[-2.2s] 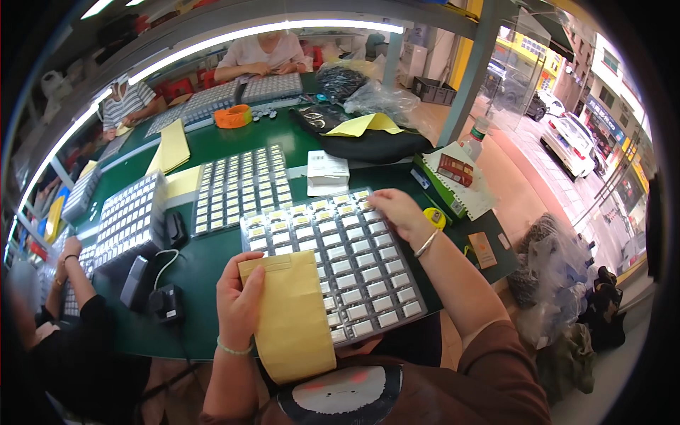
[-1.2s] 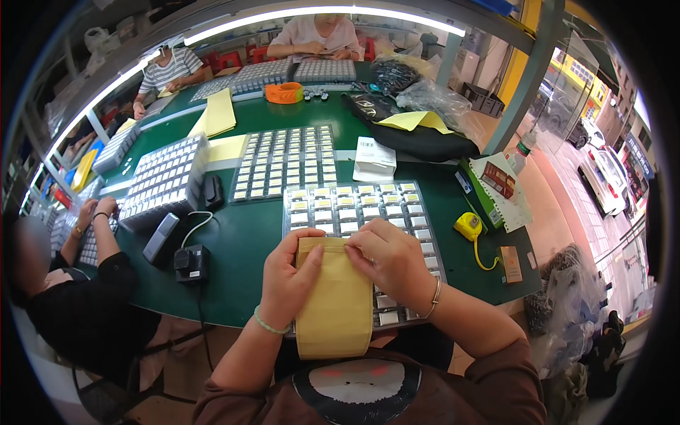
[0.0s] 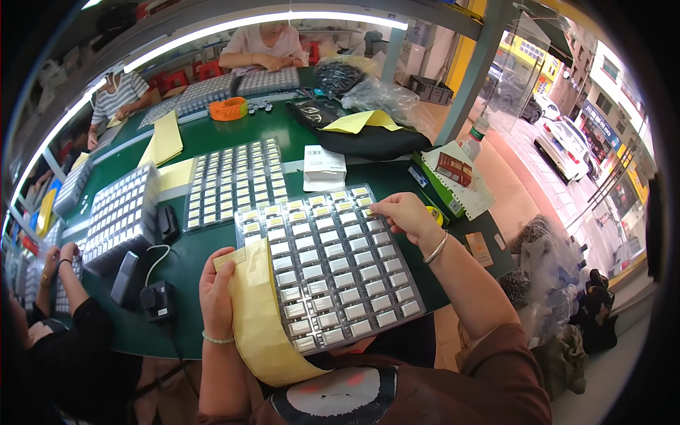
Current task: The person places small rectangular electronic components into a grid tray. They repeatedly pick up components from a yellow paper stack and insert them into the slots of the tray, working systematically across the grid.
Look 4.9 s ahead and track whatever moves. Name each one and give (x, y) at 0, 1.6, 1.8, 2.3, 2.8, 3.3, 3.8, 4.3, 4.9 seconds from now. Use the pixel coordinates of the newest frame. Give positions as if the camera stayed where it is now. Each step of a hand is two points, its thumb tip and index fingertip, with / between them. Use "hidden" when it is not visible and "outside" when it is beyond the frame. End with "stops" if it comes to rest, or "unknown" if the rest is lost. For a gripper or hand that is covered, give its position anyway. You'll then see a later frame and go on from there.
yellow backing sheet: (261, 317) (262, 317) (273, 317) (300, 318) (300, 318) (300, 319) (282, 316) (277, 321) (277, 320)
small yellow adhesive strip: hidden hidden hidden hidden hidden hidden (336, 211) (350, 213) (348, 213)
left hand: (226, 261)/(232, 248) (226, 261)/(231, 249) (239, 262)/(241, 249) (276, 271)/(274, 257) (277, 269)/(274, 258) (277, 270)/(275, 257) (247, 264)/(247, 253) stops
right hand: (369, 206)/(374, 212) (371, 205)/(376, 198) (361, 206)/(364, 197) (302, 267)/(294, 254) (303, 266)/(299, 253) (301, 267)/(303, 262) (341, 209)/(341, 210) (359, 207)/(354, 213) (359, 207)/(356, 214)

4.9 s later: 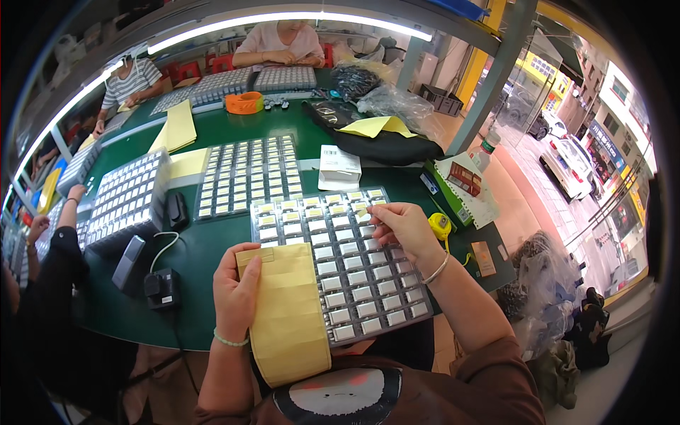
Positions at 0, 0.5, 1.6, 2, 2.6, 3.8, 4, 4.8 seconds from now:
yellow backing sheet: (287, 314) (287, 314) (287, 315) (287, 315) hidden (286, 315) (293, 316) (325, 327)
small yellow adhesive strip: (362, 214) (363, 212) (361, 214) (360, 214) (362, 213) (368, 209) (356, 222) (341, 258)
right hand: (374, 209)/(370, 215) (369, 209)/(371, 210) (369, 211)/(371, 211) (365, 213)/(369, 214) (367, 212)/(371, 213) (376, 202)/(376, 204) (367, 218)/(361, 219) (357, 257)/(357, 243)

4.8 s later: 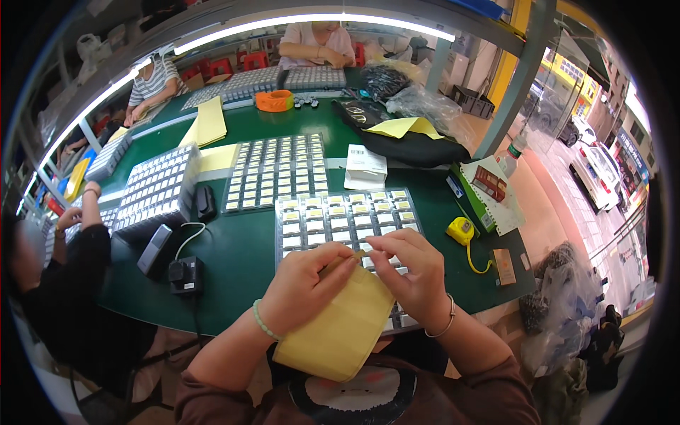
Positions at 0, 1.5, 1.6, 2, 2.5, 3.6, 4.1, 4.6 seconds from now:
yellow backing sheet: (338, 322) (316, 309) (317, 309) hidden hidden (324, 307) (349, 340) (334, 335)
small yellow adhesive strip: (359, 256) (387, 217) (388, 217) (386, 219) (384, 220) hidden hidden hidden
left hand: (351, 265)/(351, 261) (307, 259)/(312, 242) (307, 260)/(313, 243) unknown
right hand: (375, 256)/(375, 242) (390, 211)/(396, 219) (392, 211)/(398, 219) (390, 213)/(396, 220) (390, 219)/(397, 223) (403, 226)/(393, 217) (378, 294)/(368, 273) (351, 288)/(346, 270)

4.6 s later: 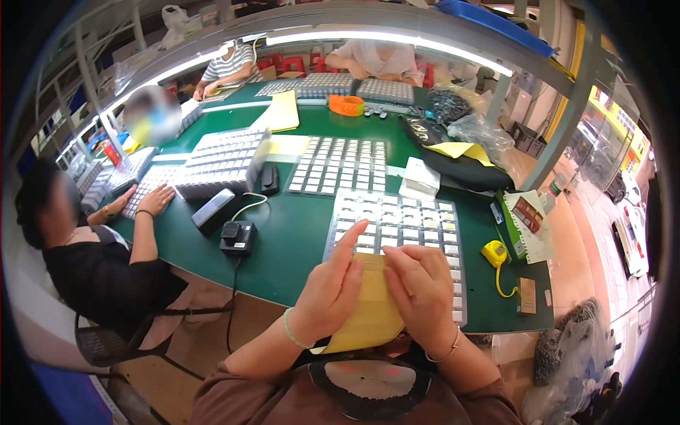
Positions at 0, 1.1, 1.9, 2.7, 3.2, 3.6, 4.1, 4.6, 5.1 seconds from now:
yellow backing sheet: (367, 306) (367, 299) (329, 286) (326, 286) (326, 286) (326, 287) (326, 284) (349, 287) (351, 294)
left hand: (357, 267)/(358, 222) (359, 258)/(369, 226) (309, 235)/(320, 222) (307, 238)/(318, 225) (307, 238)/(319, 225) (308, 237)/(319, 224) (304, 234)/(315, 220) (333, 245)/(343, 223) (340, 253)/(349, 225)
right hand: (391, 270)/(391, 250) (396, 269)/(397, 263) (433, 224)/(421, 223) (422, 232)/(415, 228) (419, 232)/(424, 234) (419, 226)/(421, 227) (421, 231)/(410, 220) (367, 244)/(361, 230) (364, 257)/(360, 242)

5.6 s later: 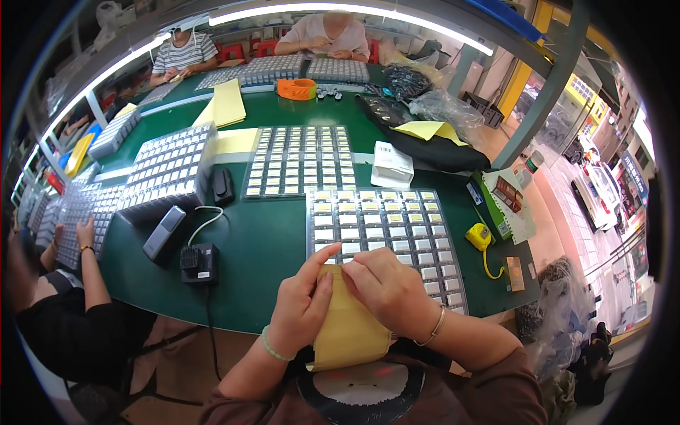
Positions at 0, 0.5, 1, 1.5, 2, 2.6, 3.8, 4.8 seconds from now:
yellow backing sheet: (348, 322) (330, 307) (335, 311) (336, 312) (336, 312) (335, 312) (351, 348) (358, 334)
small yellow adhesive strip: hidden (386, 203) (373, 217) stops
left hand: (328, 277)/(336, 246) (302, 264)/(310, 239) (310, 267)/(319, 246) (310, 268)/(319, 248) (308, 270)/(318, 248) (309, 269)/(318, 248) (336, 311)/(349, 272) (344, 296)/(352, 259)
right hand: (359, 283)/(352, 263) (393, 204)/(395, 202) (377, 212)/(382, 217) (377, 215)/(384, 220) (377, 219)/(384, 221) (380, 215)/(385, 215) (359, 314)/(357, 293) (374, 303)/(378, 299)

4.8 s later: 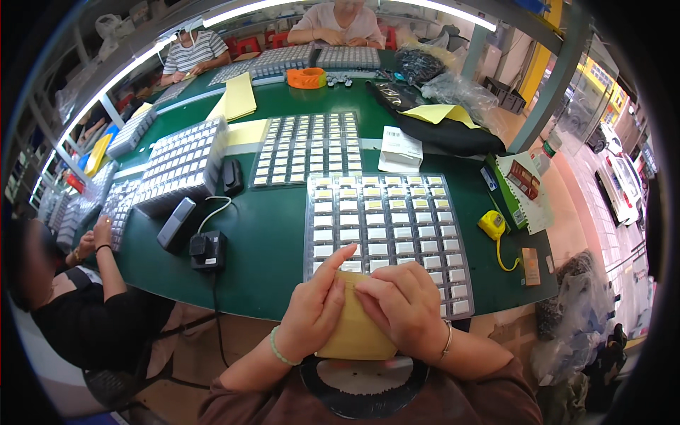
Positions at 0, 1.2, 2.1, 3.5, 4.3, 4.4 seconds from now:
yellow backing sheet: (356, 322) (277, 270) (277, 270) (277, 270) (282, 264) (279, 264)
left hand: (338, 282)/(347, 245) (317, 211)/(325, 184) (329, 214)/(336, 193) (284, 203)/(286, 182) (264, 193)/(270, 196) (265, 192)/(270, 195)
right hand: (368, 291)/(369, 286) (369, 203)/(358, 201) (369, 205)/(357, 202) (377, 218)/(360, 204) (288, 194)/(280, 185) (281, 193)/(277, 188)

